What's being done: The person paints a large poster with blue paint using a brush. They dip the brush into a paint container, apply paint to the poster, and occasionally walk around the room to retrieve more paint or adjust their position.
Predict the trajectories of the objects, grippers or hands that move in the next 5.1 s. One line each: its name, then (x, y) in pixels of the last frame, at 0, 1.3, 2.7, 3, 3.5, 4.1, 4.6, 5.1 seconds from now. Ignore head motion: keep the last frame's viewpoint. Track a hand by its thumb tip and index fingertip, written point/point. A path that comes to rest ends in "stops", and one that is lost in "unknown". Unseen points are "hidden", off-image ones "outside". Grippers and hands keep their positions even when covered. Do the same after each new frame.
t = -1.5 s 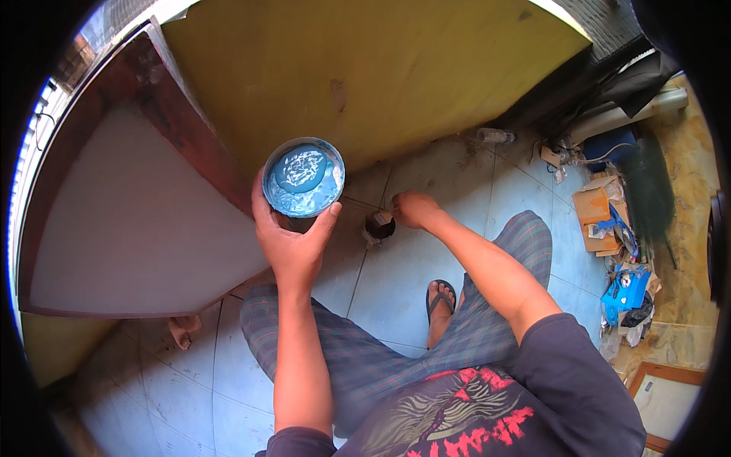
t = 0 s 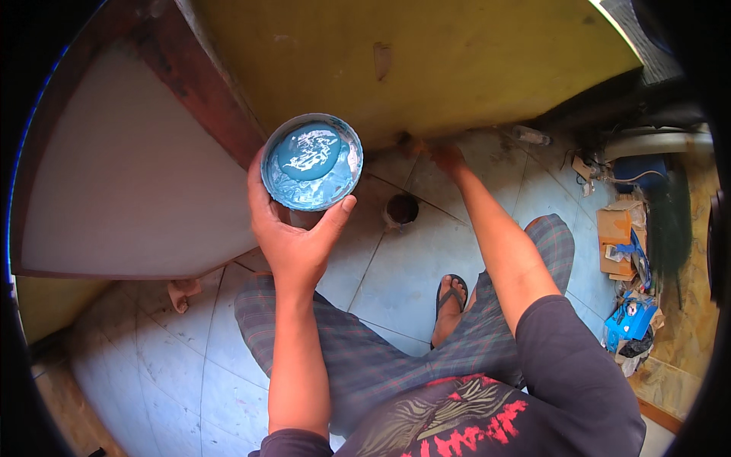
plastic cup of blue paint: (312, 163) (328, 152) (328, 237) (266, 429) hidden hidden hidden hidden
wooden-handled paintbrush: (418, 146) (432, 207) (516, 171) (563, 231) outside hidden hidden outside
left hand: (350, 198)/(273, 146) (365, 185)/(292, 133) (370, 273)/(269, 227) outside/(204, 396) unknown
right hand: (427, 153)/(430, 151) (452, 200)/(456, 200) (545, 213)/(529, 202) (591, 267)/(584, 273) outside unknown

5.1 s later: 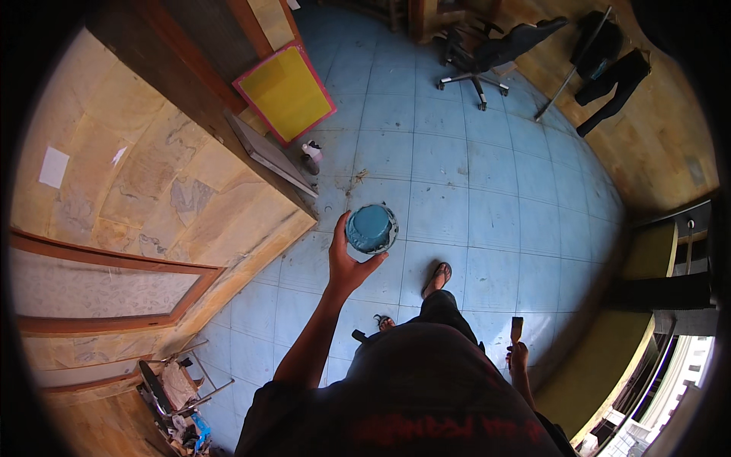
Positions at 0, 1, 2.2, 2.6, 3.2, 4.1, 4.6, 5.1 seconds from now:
plastic cup of blue paint: (371, 230) (356, 31) outside outside outside outside outside outside
wooden-handled paintbrush: (516, 334) (476, 115) (380, 5) outside outside outside outside outside
left hand: (380, 254)/(347, 213) (362, 44)/(344, 32) outside outside outside outside outside outside
right hand: (513, 339)/(511, 343) (473, 116)/(475, 121) (380, 6)/(381, 7) outside outside outside outside outside

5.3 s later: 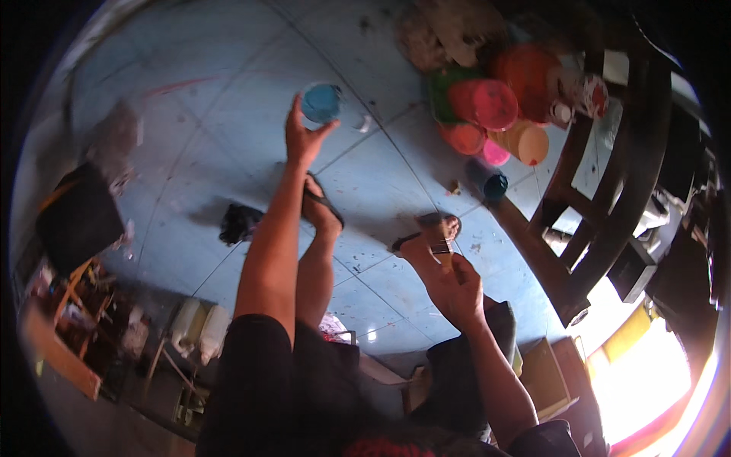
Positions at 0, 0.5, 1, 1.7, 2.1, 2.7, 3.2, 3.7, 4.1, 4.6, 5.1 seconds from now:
plastic cup of blue paint: (322, 104) (359, 83) (359, 83) (359, 83) (359, 83) (359, 83) (359, 83) (359, 83) (359, 83) (360, 84) (320, 164)
wooden-handled paintbrush: (442, 249) (422, 246) (422, 240) (349, 255) (382, 285) (410, 286) (414, 228) (399, 96) (396, 66) (393, 78) (393, 78)
crumpled black rag: (240, 223) (240, 223) (243, 231) (316, 247) (358, 256) (394, 263) (312, 204) (306, 120) stops
left hand: (340, 123)/(301, 93) (352, 108)/(319, 82) (260, 221)/(240, 215) (299, 230)/(315, 212) (364, 256)/(357, 239) (382, 239)/(386, 227) (314, 193)/(297, 181) (318, 128)/(302, 102) (347, 106)/(336, 70) (358, 100)/(353, 65) (324, 187)/(300, 145)
right hand: (442, 268)/(443, 258) (429, 269)/(433, 258) (431, 262)/(430, 252) (360, 284)/(360, 271) (386, 302)/(386, 288) (413, 298)/(410, 286) (414, 251)/(414, 247) (394, 112)/(394, 111) (392, 78)/(390, 76) (409, 187)/(426, 180) (447, 186)/(451, 183)

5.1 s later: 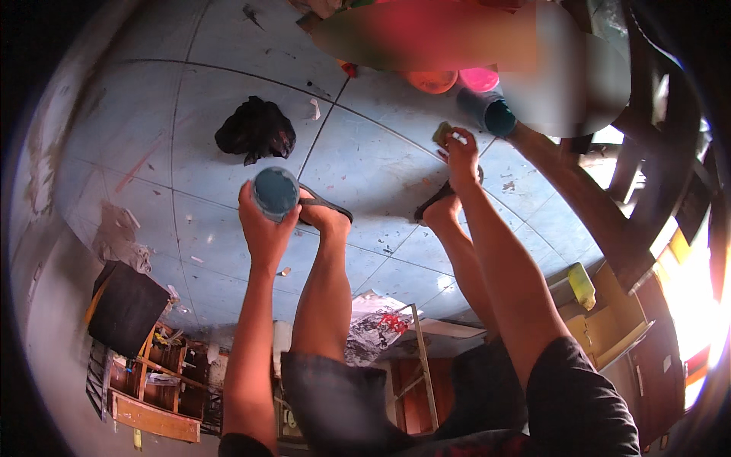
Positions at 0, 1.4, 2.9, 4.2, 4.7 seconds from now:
plastic cup of blue paint: (275, 192) outside outside outside outside
small yellow-green sponge: (443, 134) outside outside (397, 451) (392, 450)
left hand: (298, 206)/(251, 179) outside outside outside outside
right hand: (448, 136)/(452, 130) outside (386, 453)/(388, 452) (395, 443)/(395, 443) (389, 442)/(390, 441)

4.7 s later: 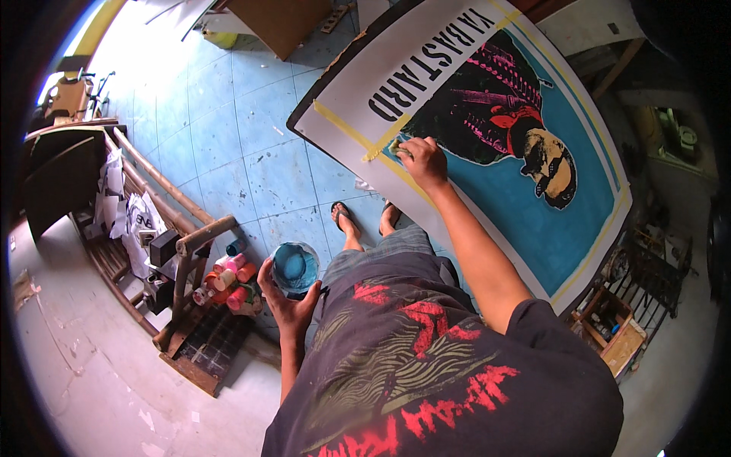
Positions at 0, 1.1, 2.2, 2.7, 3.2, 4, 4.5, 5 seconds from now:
plastic cup of blue paint: (294, 267) (295, 275) (296, 277) (296, 278) (294, 276) (358, 213) (358, 219) (309, 263)
small yellow-green sponge: (400, 147) (388, 147) (397, 145) (387, 145) (394, 140) (363, 203) (405, 165) (409, 135)
left hand: (315, 282)/(268, 260) (318, 289)/(269, 269) (320, 289)/(271, 269) (320, 289)/(270, 270) (318, 288)/(269, 269) (381, 239)/(333, 193) (377, 244)/(328, 200) (331, 277)/(278, 257)
right hand: (400, 152)/(403, 145) (390, 151)/(393, 146) (396, 146)/(399, 141) (389, 150)/(391, 145) (397, 140)/(401, 136) (374, 213)/(374, 203) (417, 166)/(412, 167) (408, 136)/(413, 131)

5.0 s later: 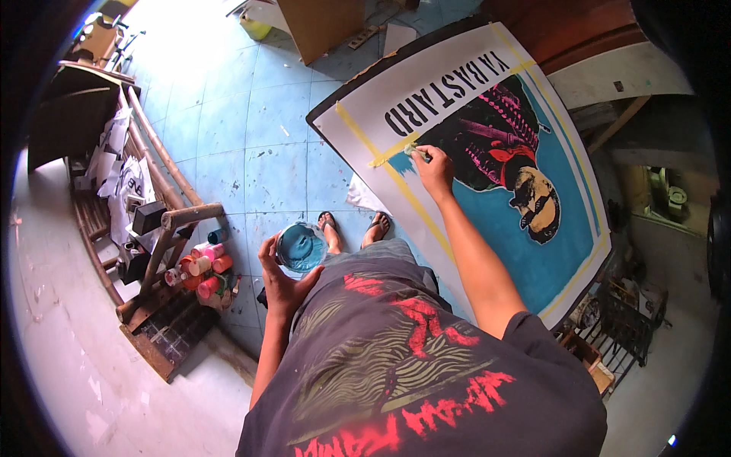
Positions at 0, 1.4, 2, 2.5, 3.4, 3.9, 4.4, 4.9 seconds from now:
small yellow-green sponge: (415, 152) (425, 187) (415, 158) (415, 147) (421, 141) (417, 139) (408, 146) (410, 141)
right hand: (414, 153)/(419, 150) (424, 189)/(427, 184) (415, 164)/(418, 158) (414, 147)/(418, 146) (421, 142)/(425, 141) (418, 139)/(423, 139) (407, 148)/(411, 146) (412, 144)/(415, 142)

